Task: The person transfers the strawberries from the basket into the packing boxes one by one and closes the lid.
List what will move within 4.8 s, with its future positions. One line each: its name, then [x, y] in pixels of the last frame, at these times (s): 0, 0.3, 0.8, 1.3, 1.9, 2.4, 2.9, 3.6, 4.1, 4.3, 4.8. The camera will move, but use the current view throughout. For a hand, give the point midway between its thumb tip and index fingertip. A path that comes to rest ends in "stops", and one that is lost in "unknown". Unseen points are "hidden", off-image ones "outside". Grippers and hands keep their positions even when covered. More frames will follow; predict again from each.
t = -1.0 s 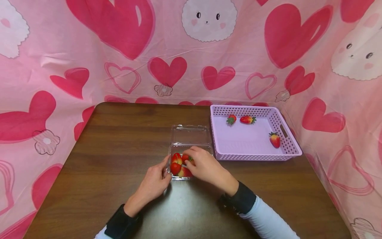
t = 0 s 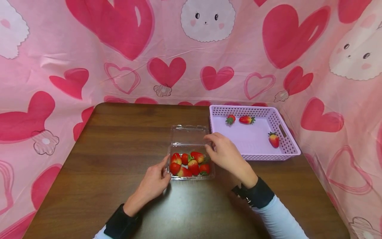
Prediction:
right hand: [204, 145] [216, 141] [225, 140] [232, 138] [241, 138] [247, 138] [253, 138] [263, 139] [271, 139] stops

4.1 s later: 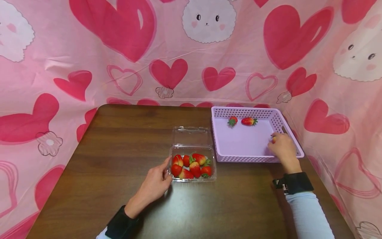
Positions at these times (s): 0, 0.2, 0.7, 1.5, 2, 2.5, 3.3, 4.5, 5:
red strawberry with yellow top: [274, 140] [274, 140] [273, 140] [272, 141] [271, 142] [271, 140] [266, 138] [257, 139] [254, 139]
right hand: [273, 141] [274, 143] [275, 142] [272, 146] [272, 146] [271, 143] [266, 140] [255, 139] [253, 139]

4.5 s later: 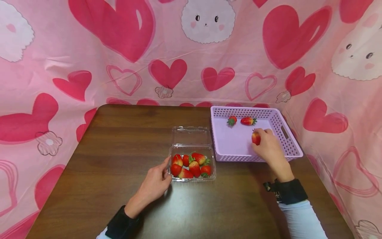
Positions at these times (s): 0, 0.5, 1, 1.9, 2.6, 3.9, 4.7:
red strawberry with yellow top: [256, 138] [253, 139] [248, 140] [240, 142] [231, 144] [213, 155] [207, 162]
right hand: [255, 138] [252, 139] [247, 139] [238, 143] [229, 145] [209, 158] [203, 166]

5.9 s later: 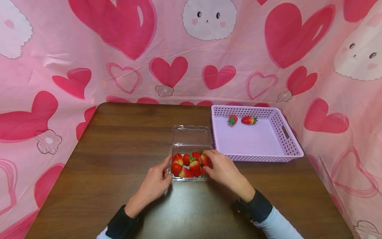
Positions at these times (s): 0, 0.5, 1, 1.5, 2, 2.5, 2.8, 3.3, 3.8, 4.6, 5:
right hand: [202, 164] [204, 164] [206, 160] [209, 156] [215, 148] [225, 141] [230, 138] [233, 132] [237, 129] [239, 125] [239, 124]

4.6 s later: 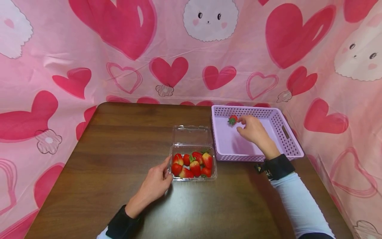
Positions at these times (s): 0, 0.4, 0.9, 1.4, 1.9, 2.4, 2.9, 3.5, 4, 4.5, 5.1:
right hand: [239, 125] [240, 124] [238, 122] [237, 119] [236, 118] [236, 116] [234, 118] [233, 119] [232, 121] [233, 122] [233, 124]

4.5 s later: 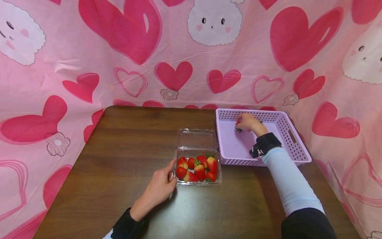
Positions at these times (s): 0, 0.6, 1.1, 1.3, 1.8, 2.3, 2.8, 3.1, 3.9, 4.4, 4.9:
small red strawberry with green leaves: [239, 124] [238, 127] [237, 127] [237, 125] [237, 124] [238, 125] [239, 126] [237, 128] [232, 132] [232, 135] [230, 137]
right hand: [238, 125] [238, 128] [237, 127] [237, 126] [237, 124] [238, 125] [239, 126] [238, 128] [231, 133] [230, 136] [228, 139]

